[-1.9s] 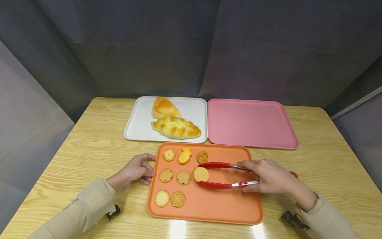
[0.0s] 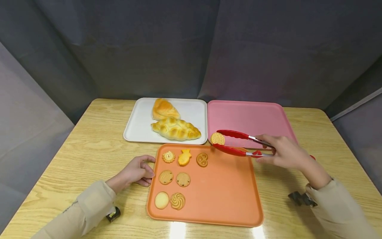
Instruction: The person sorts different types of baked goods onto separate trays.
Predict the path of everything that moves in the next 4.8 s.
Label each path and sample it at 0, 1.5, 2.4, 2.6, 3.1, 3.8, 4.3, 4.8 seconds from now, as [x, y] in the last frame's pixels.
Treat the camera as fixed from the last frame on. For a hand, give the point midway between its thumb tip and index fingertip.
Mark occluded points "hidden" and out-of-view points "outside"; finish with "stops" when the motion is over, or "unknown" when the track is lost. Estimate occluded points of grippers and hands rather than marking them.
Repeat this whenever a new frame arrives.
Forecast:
red kitchen tongs: [255, 146] [248, 116] [241, 113] [240, 112] [238, 113] [240, 113] [244, 116] [249, 124]
round dotted cracker: [218, 139] [222, 107] [219, 104] [219, 105] [218, 106] stops
right hand: [259, 150] [256, 121] [249, 116] [248, 116] [245, 117] [247, 118] [251, 121] [256, 128]

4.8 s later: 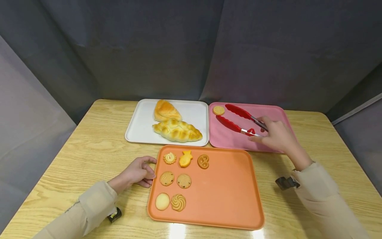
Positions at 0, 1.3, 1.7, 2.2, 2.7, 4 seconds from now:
red kitchen tongs: [251, 126] [250, 147] [249, 154] [246, 165] [242, 169] [239, 169]
right hand: [257, 130] [254, 151] [255, 158] [250, 165] [246, 170] [241, 171]

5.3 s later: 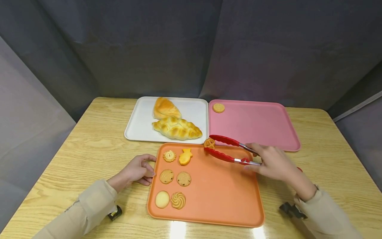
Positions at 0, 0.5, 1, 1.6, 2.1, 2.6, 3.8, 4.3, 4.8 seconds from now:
red kitchen tongs: [245, 154] [247, 145] [245, 136] [246, 128] [245, 124] [243, 125] [245, 134] [241, 143] [233, 151]
brown pretzel cookie: [209, 143] [213, 135] [215, 127] [219, 119] [220, 116] [218, 118] stops
right hand: [248, 157] [250, 148] [250, 140] [253, 131] [251, 128] [249, 128] [251, 137] [244, 146] [237, 153]

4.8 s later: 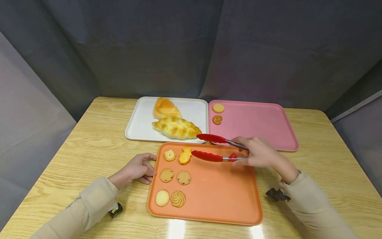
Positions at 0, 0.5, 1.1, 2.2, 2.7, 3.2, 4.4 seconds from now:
red kitchen tongs: [232, 151] [226, 154] [220, 156] [219, 155] [222, 153] [229, 150] [248, 138]
yellow fish-shaped cookie: [186, 156] [186, 156] [186, 156] [187, 155] [189, 152] [195, 147] [217, 132]
right hand: [236, 152] [229, 156] [222, 156] [222, 156] [225, 156] [232, 153] [252, 143]

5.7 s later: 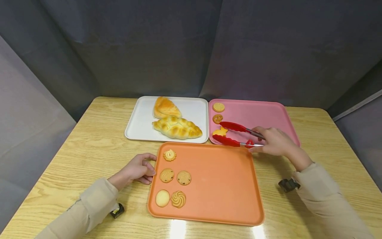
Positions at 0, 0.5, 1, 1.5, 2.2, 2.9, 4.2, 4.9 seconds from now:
red kitchen tongs: [249, 139] [250, 142] [245, 149] [240, 160] [232, 168] [223, 175] [223, 173] [231, 168]
chocolate chip cookie: [184, 177] [184, 177] [184, 177] [184, 177] [184, 177] [184, 177] [185, 175] [193, 167]
right hand: [254, 141] [253, 146] [250, 151] [245, 161] [235, 169] [226, 174] [225, 174] [234, 169]

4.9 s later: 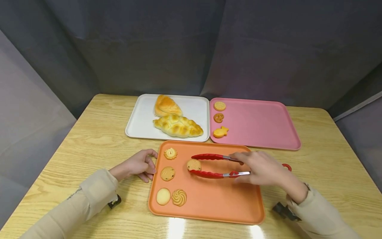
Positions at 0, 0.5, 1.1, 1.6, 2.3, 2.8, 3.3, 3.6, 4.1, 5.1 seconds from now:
red kitchen tongs: [232, 167] [240, 160] [247, 151] [253, 144] [261, 134] [261, 126] [256, 120] [255, 118] stops
chocolate chip cookie: [194, 165] [202, 156] [211, 142] [219, 132] [233, 118] [236, 112] [233, 107] stops
right hand: [235, 168] [243, 162] [251, 154] [257, 148] [266, 137] [266, 129] [262, 125] [261, 122] stops

